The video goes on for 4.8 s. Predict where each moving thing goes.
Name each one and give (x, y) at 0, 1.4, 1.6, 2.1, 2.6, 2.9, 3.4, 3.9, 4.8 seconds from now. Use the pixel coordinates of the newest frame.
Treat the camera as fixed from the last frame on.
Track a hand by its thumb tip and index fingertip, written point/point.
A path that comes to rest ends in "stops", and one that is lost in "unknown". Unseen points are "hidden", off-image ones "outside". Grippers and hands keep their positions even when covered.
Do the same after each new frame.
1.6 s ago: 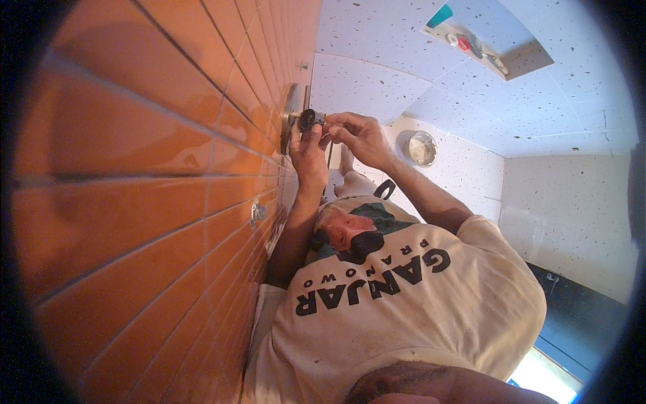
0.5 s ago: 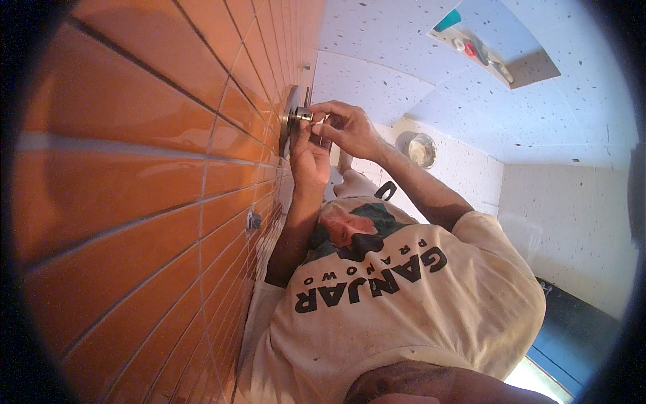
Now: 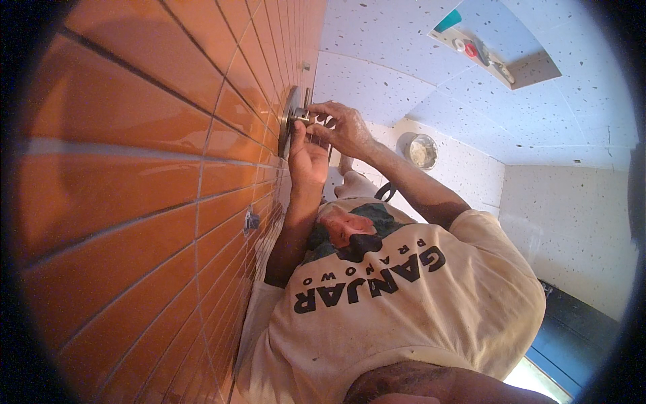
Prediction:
round metal faucet handle: (300, 114) (292, 122) (288, 125) (272, 148) (265, 135) (268, 132) (278, 129) (281, 131) (277, 145)
left hand: (294, 125)/(303, 117) (289, 131)/(296, 126) (285, 133)/(292, 125) (274, 158)/(280, 149) (263, 144)/(265, 130) (276, 143)/(272, 130) (283, 132)/(285, 116) (289, 137)/(290, 117) (284, 154)/(291, 154)
right hand: (312, 130)/(311, 110) (301, 136)/(297, 115) (298, 137)/(295, 116) (285, 162)/(279, 142) (276, 147)/(266, 123) (271, 146)/(262, 129) (284, 136)/(280, 125) (291, 138)/(281, 123) (292, 144)/(287, 138)

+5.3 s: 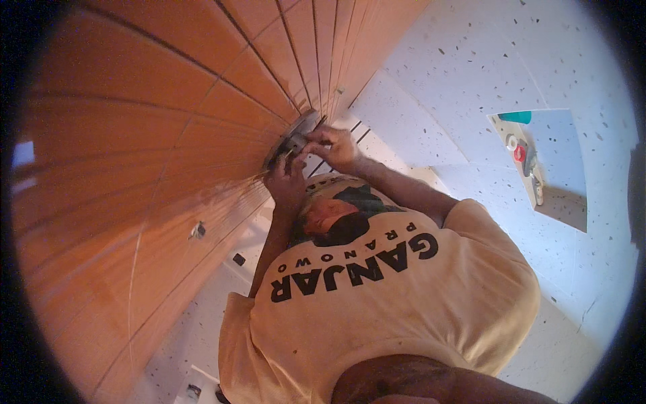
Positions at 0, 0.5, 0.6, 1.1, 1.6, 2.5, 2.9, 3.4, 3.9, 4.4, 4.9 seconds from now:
round metal faucet handle: (297, 143) (302, 127) (303, 126) (312, 127) (316, 126) (322, 130) (320, 130) (316, 132) (318, 129) (320, 126) (324, 125)
left hand: (302, 158)/(299, 158) (305, 136)/(305, 138) (308, 135)/(309, 137) (320, 136)/(326, 135) (327, 134)/(330, 128) (331, 128)/(338, 125) (332, 129)/(334, 127) (323, 136)/(330, 129) (325, 134)/(329, 130) (325, 133)/(330, 130) (330, 130)/(335, 127)
right hand: (310, 150)/(312, 142) (315, 130)/(313, 119) (317, 129)/(315, 117) (314, 133)/(312, 118) (320, 131)/(320, 123) (325, 125)/(326, 119) (330, 123)/(329, 117) (327, 126)/(326, 122) (327, 124)/(328, 120) (329, 112)/(332, 116) (332, 116)/(340, 114)

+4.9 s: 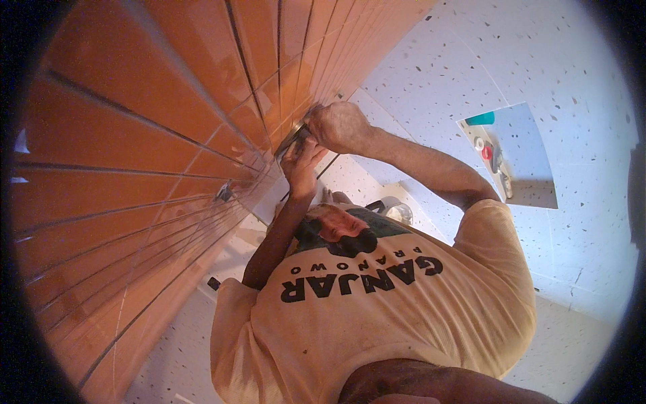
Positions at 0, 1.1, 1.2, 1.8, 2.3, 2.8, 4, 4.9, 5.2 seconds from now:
round metal faucet handle: (303, 133) (305, 132) (304, 133) (299, 140) (286, 134) (282, 126) (274, 126) (284, 129) (285, 128)
left hand: (309, 138)/(312, 134) (310, 138)/(313, 137) (310, 139)/(313, 137) (304, 146)/(308, 143) (290, 143)/(297, 142) (284, 135)/(292, 136) (279, 134)/(285, 134) (285, 135)/(292, 138) (286, 135)/(291, 137)
right hand: (312, 127)/(319, 124) (330, 124)/(309, 118) (329, 125)/(311, 119) (323, 128)/(306, 127) (312, 125)/(295, 125) (306, 116)/(290, 115) (293, 126)/(284, 123) (305, 124)/(289, 121) (306, 116)/(292, 112)

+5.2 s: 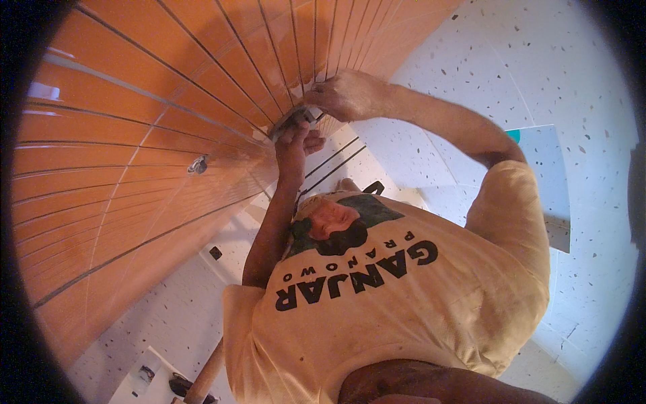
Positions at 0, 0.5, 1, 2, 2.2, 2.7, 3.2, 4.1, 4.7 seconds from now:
round metal faucet handle: (305, 116) (300, 117) (302, 118) (312, 133) (313, 133) (326, 136) (327, 146) (326, 152) (324, 154)
small silver hex key: hidden (350, 119) (345, 132) (333, 141) (334, 135) (346, 152) (343, 160) (340, 162) (339, 165)
left hand: (305, 123)/(311, 126) (306, 120)/(309, 125) (300, 122)/(306, 126) (304, 134)/(310, 130) (307, 137)/(311, 130) (321, 142)/(323, 128) (326, 154)/(325, 134) (329, 165)/(324, 139) (328, 167)/(321, 142)
right hand: (325, 106)/(312, 101) (358, 113)/(352, 119) (356, 122)/(351, 126) (346, 135)/(340, 141) (349, 140)/(340, 146) (355, 159)/(349, 165) (353, 167)/(346, 172) (348, 167)/(340, 173) (348, 167)/(339, 175)

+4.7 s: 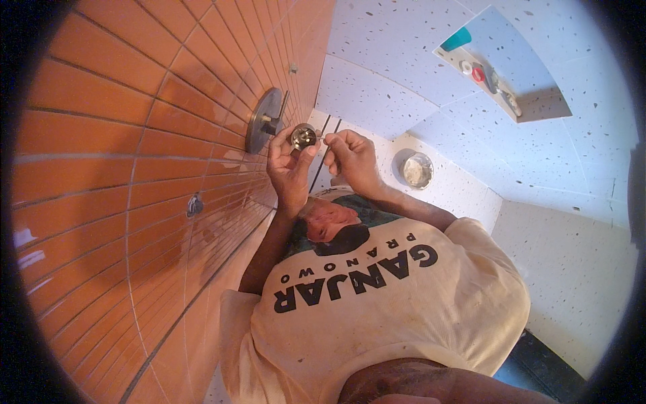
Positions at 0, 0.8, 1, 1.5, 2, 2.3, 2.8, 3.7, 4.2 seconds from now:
right hand: (331, 136)/(327, 148) (330, 136)/(328, 145) (329, 133)/(327, 146) (326, 135)/(327, 144) (328, 140)/(325, 141) (328, 139)/(326, 142) (326, 132)/(323, 143) (329, 137)/(318, 138) (329, 137)/(323, 131)

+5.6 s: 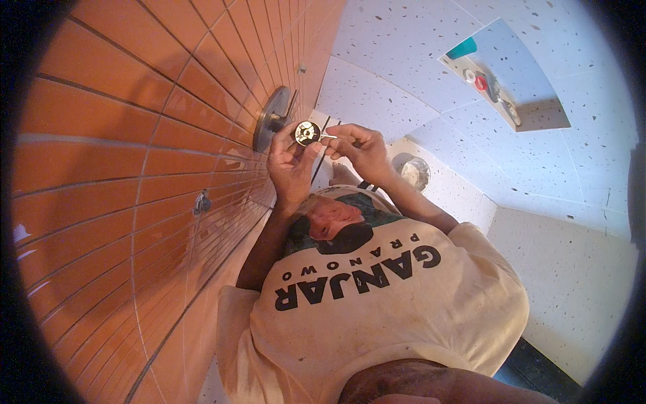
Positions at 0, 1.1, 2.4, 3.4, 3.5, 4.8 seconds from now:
round metal faucet handle: (308, 133) (311, 135) (305, 130) (303, 130) (303, 131) (287, 122)
left hand: (318, 143)/(299, 123) (321, 145)/(304, 125) (315, 138)/(301, 122) (313, 138)/(301, 123) (313, 139)/(301, 123) (282, 128)/(286, 122)
right hand: (335, 140)/(327, 133) (341, 141)/(337, 137) (332, 146)/(336, 143) (336, 140)/(340, 137) (338, 138)/(341, 135) (333, 132)/(334, 126)

